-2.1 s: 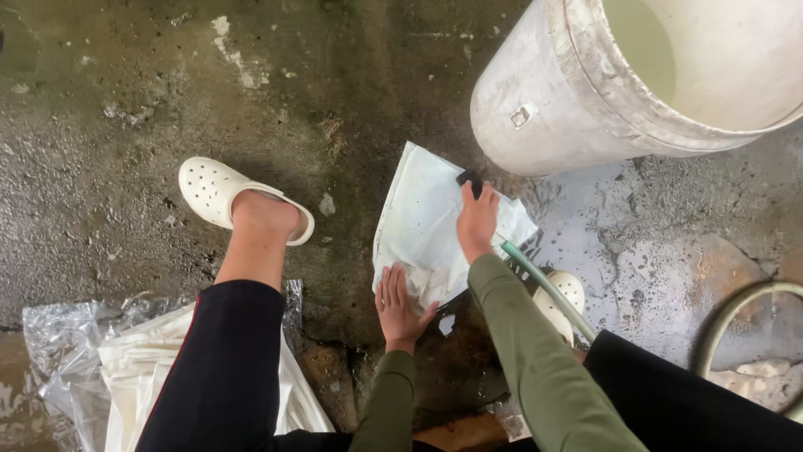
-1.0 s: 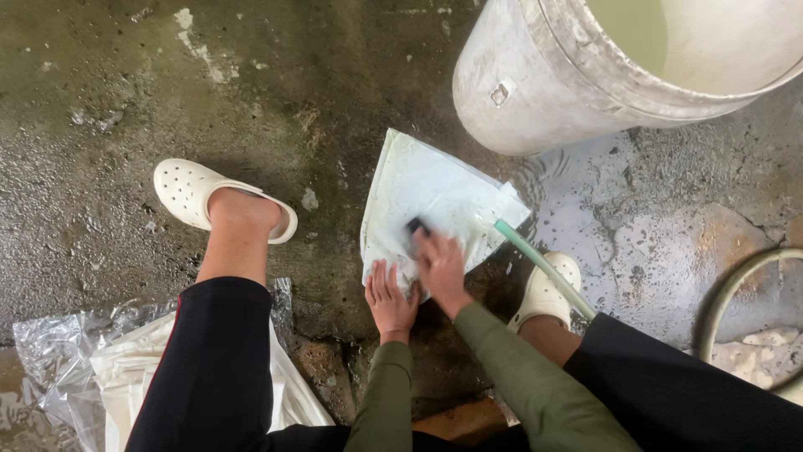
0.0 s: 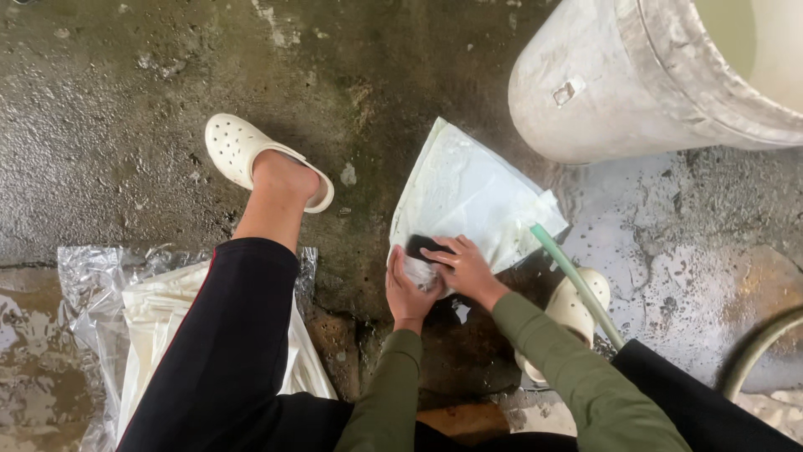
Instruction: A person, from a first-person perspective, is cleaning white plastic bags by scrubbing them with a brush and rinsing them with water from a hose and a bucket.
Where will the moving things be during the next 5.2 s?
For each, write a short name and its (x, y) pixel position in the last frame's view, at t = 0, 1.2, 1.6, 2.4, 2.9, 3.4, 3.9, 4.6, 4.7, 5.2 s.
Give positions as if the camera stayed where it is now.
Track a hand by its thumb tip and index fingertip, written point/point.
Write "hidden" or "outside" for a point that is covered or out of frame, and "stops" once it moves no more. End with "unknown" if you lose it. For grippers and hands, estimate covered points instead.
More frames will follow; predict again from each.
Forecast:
white plastic bag: (467, 201) (461, 196) (462, 200) (450, 210) (461, 196) (471, 213) stops
black scrub brush: (428, 249) (407, 224) (398, 212) (421, 159) (445, 215) (536, 227) (542, 219) (548, 208) (497, 225) (497, 239)
left hand: (443, 283)/(401, 257) (442, 277)/(409, 263) (442, 277)/(414, 262) (438, 280)/(426, 265) (439, 278)/(417, 261) (443, 285)/(411, 256) (448, 259)/(414, 247) (464, 260)/(461, 229) (460, 256)/(458, 229) (458, 259)/(461, 240)
right hand: (435, 271)/(423, 261) (420, 239)/(403, 237) (409, 239)/(393, 226) (437, 180)/(419, 169) (448, 239)/(439, 223) (530, 255)/(531, 235) (533, 247)/(537, 225) (534, 238)/(540, 220) (494, 255)/(495, 232) (490, 269)/(492, 247)

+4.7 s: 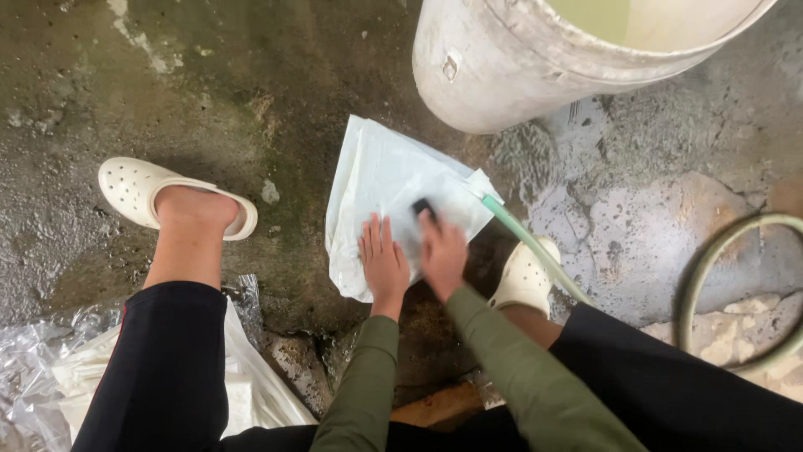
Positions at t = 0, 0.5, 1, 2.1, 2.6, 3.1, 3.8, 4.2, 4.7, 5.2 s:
white plastic bag: (399, 195) (397, 199) (402, 198) (396, 208) (393, 206) (388, 209) (395, 204) (392, 211) (391, 200) (345, 177)
black scrub brush: (424, 211) (429, 225) (396, 251) (413, 274) (383, 254) (366, 289) (395, 257) (473, 217) (485, 241) (481, 238)
left hand: (397, 250)/(388, 223) (394, 253)/(394, 233) (380, 232)/(387, 230) (370, 265)/(368, 236) (351, 286)/(337, 262) (344, 282)/(341, 259) (385, 304)/(371, 268) (374, 284)/(374, 266) (340, 258)/(347, 251) (305, 258)/(318, 242)
right hand: (428, 242)/(422, 219) (429, 256)/(424, 234) (400, 280)/(389, 260) (425, 294)/(411, 285) (389, 280)/(383, 262) (381, 309)/(366, 302) (397, 280)/(393, 264) (470, 239)/(473, 222) (480, 250)/(496, 241) (472, 242)/(491, 235)

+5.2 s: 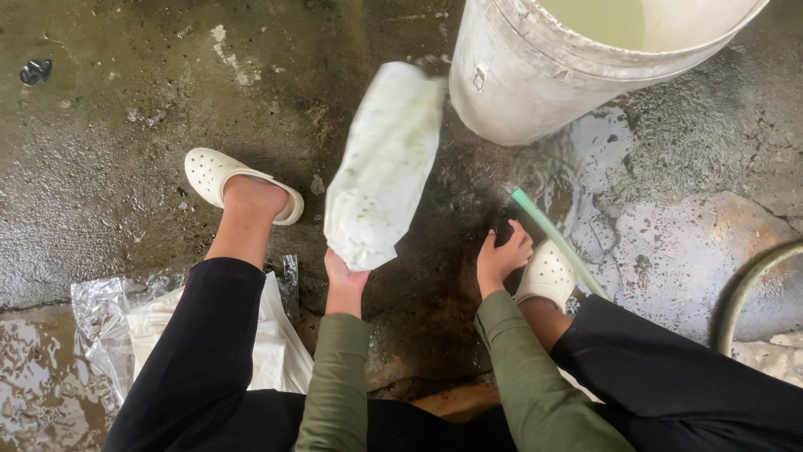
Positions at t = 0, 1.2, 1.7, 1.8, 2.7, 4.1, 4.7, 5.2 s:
white plastic bag: (383, 166) (407, 198) (426, 193) (428, 194) (434, 187) (433, 197) (441, 200) (425, 203)
black scrub brush: (504, 235) (410, 225) (443, 209) (421, 232) (442, 171) (440, 124) (408, 173) (415, 144)
left hand: (344, 232)/(356, 222) (380, 253)/(352, 245) (389, 252)/(365, 248) (385, 250)/(373, 244) (389, 237)/(386, 223) (402, 263)/(392, 242) (402, 269)/(386, 246) (402, 266)/(385, 246)
right hand: (496, 239)/(513, 232) (408, 248)/(409, 224) (442, 235)/(440, 213) (423, 252)/(413, 235) (445, 199)/(441, 178) (434, 143)/(440, 120) (409, 196)/(407, 173) (422, 168)/(415, 147)

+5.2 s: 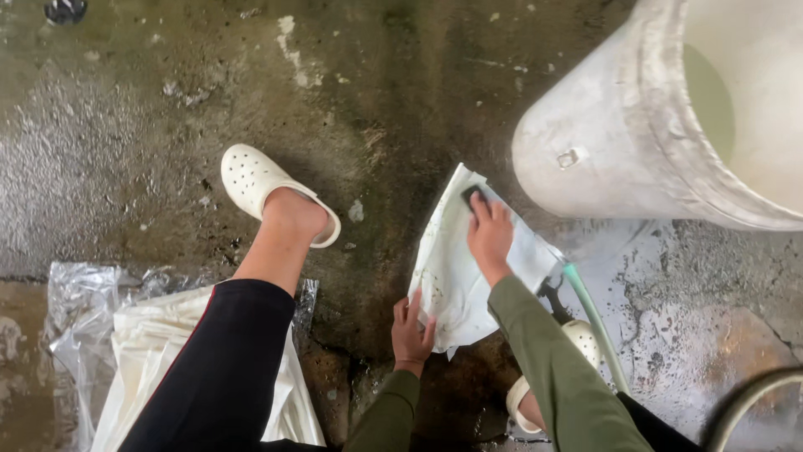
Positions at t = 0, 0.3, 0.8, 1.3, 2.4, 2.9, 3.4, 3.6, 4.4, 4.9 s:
black scrub brush: (474, 198) (443, 231) (429, 249) (425, 248) (449, 218) (436, 225) (441, 246) (428, 290) (434, 212) (487, 237)
left hand: (432, 323)/(419, 296) (436, 323)/(418, 297) (437, 324)/(417, 298) (437, 322)/(419, 297) (431, 321)/(424, 300) (433, 319)/(425, 299) (434, 323)/(416, 302) (433, 319)/(412, 302) (425, 316)/(416, 307) (434, 318)/(439, 298)
right hand: (473, 224)/(475, 202) (451, 253)/(440, 237) (434, 270)/(428, 251) (427, 272)/(420, 253) (450, 243)/(445, 223) (435, 252)/(437, 227) (443, 267)/(436, 247) (433, 313)/(420, 301) (435, 232)/(429, 210) (487, 249)/(488, 237)

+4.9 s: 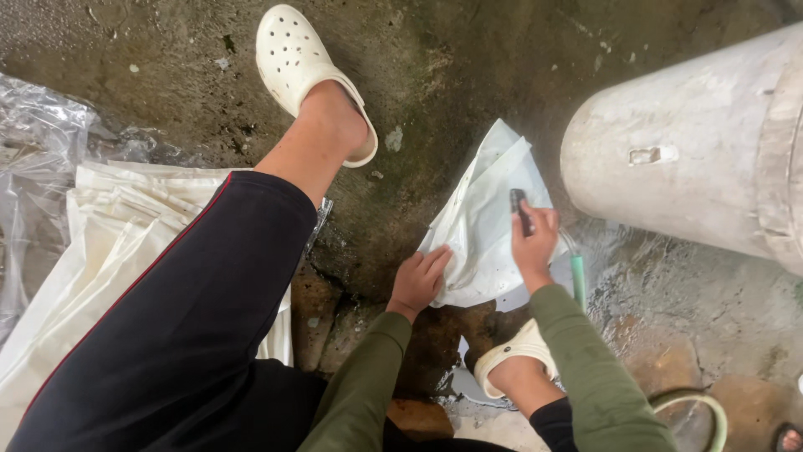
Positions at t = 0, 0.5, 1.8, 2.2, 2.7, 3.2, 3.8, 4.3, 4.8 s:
white plastic bag: (487, 223) (496, 222) (502, 221) (501, 225) (502, 227) (492, 233) (514, 231) (508, 244) (505, 239)
black scrub brush: (519, 208) (467, 191) (453, 235) (450, 196) (427, 237) (484, 195) (471, 230) (533, 194) (479, 243)
left hand: (444, 274)/(457, 255) (443, 274)/(451, 254) (422, 259)/(419, 255) (414, 251)/(408, 248) (411, 253)/(405, 246) (434, 258)/(430, 250) (462, 301)/(471, 289) (468, 308)/(469, 286) (449, 274)/(463, 273)
right hand: (515, 220)/(521, 209) (460, 207)/(462, 193) (448, 259)/(443, 251) (452, 221)/(445, 207) (429, 264)/(423, 254) (483, 220)/(483, 205) (475, 257)/(468, 244) (527, 217)/(527, 201) (475, 267)/(470, 255)

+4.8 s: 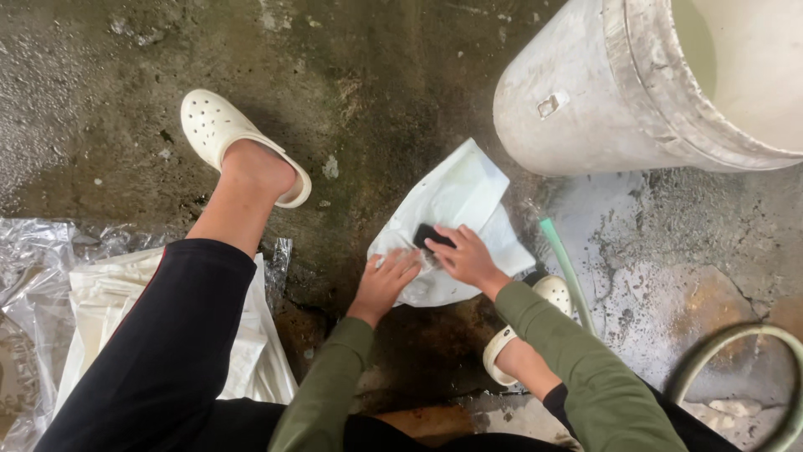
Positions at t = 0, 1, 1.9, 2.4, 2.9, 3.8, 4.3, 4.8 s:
white plastic bag: (454, 226) (443, 240) (452, 236) (456, 233) (451, 234) stops
black scrub brush: (433, 237) (455, 217) (439, 228) (410, 250) (411, 249) (414, 275) (418, 279) (426, 284)
left hand: (411, 275)/(423, 270) (415, 293)/(414, 283) (409, 286)/(411, 283) (406, 283)/(393, 267) (399, 290)/(390, 269) (400, 288)/(390, 261) stops
right hand: (436, 261)/(427, 251) (452, 236)/(452, 220) (442, 253)/(433, 239) (410, 270)/(404, 259) (419, 267)/(409, 260) (416, 296)/(412, 282) (419, 300)/(413, 286) (420, 306)/(420, 291)

